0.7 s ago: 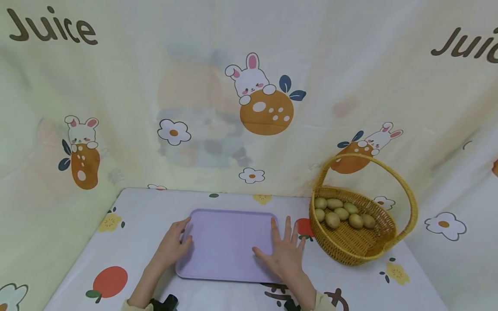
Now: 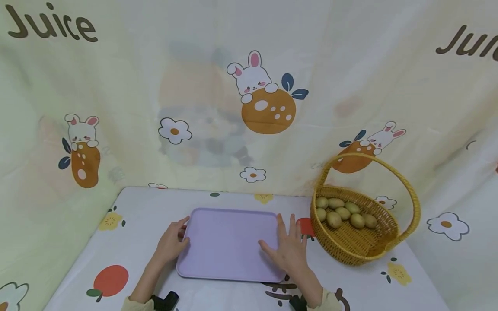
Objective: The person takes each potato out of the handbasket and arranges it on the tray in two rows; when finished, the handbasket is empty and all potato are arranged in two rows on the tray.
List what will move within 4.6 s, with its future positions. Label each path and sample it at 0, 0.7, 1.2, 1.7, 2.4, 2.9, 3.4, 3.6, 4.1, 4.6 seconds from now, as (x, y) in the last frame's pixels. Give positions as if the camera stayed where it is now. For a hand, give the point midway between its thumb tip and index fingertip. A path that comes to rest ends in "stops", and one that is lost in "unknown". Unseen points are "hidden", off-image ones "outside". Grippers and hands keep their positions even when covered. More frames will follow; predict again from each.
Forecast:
right hand: (278, 225) (293, 214) (309, 207) (330, 200) (341, 209) (343, 213) (341, 214) stops

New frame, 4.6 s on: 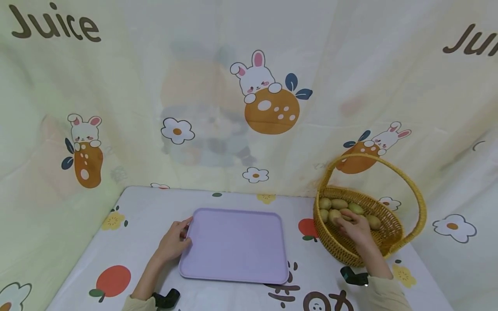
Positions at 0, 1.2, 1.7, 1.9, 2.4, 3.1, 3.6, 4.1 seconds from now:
large yellow potato: (335, 217) (327, 212) (322, 211) (319, 211) (307, 210) (293, 215) (284, 215) (276, 214)
right hand: (343, 213) (336, 207) (330, 205) (327, 205) (316, 205) (302, 210) (295, 210) (286, 210)

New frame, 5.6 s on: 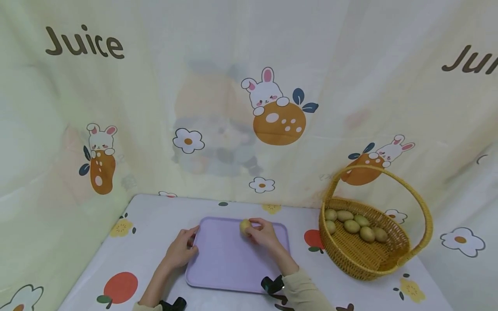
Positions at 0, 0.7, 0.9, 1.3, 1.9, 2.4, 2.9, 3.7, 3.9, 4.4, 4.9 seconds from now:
large yellow potato: (246, 227) (228, 230) (225, 230) (222, 230) (218, 233) (215, 234) stops
right hand: (255, 223) (238, 226) (235, 227) (231, 225) (227, 230) (225, 232) (228, 228) (236, 225) (238, 225) (246, 224) (253, 221)

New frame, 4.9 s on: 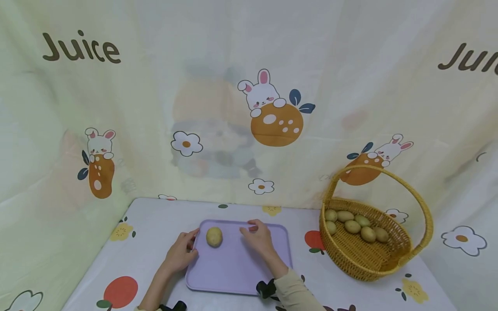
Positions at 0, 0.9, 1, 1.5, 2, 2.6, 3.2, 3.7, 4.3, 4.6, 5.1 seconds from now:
small yellow potato: (331, 227) (331, 227) (331, 227) (331, 227) (331, 227) (331, 227) (331, 227) (331, 227) (331, 227) (331, 226) (334, 218)
right hand: (252, 223) (274, 219) (277, 219) (288, 216) (298, 210) (319, 204) (336, 207) (338, 220) (338, 222) (339, 220) (343, 213)

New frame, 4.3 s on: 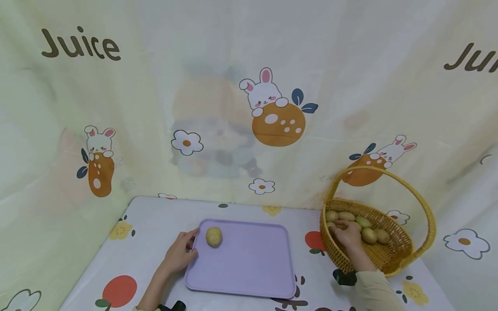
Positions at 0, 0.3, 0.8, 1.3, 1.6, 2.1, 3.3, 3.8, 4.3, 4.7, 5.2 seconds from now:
small yellow potato: (331, 227) (332, 227) (335, 219) (328, 212) (319, 212) (302, 213) (259, 226) (238, 234) (230, 237) stops
right hand: (339, 223) (340, 221) (344, 214) (337, 206) (328, 206) (311, 208) (270, 221) (249, 228) (241, 232) stops

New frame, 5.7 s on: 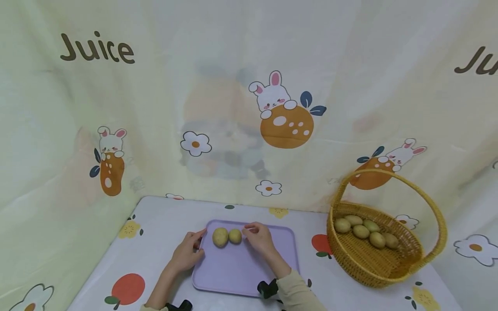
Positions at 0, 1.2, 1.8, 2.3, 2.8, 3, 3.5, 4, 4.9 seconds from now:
oval yellow potato: (342, 225) (342, 225) (342, 225) (341, 226) (340, 227) (342, 223) (339, 211) (327, 210) (293, 217)
right hand: (253, 226) (335, 203) (348, 217) (345, 219) (347, 221) (349, 218) (347, 205) (336, 204) (303, 211)

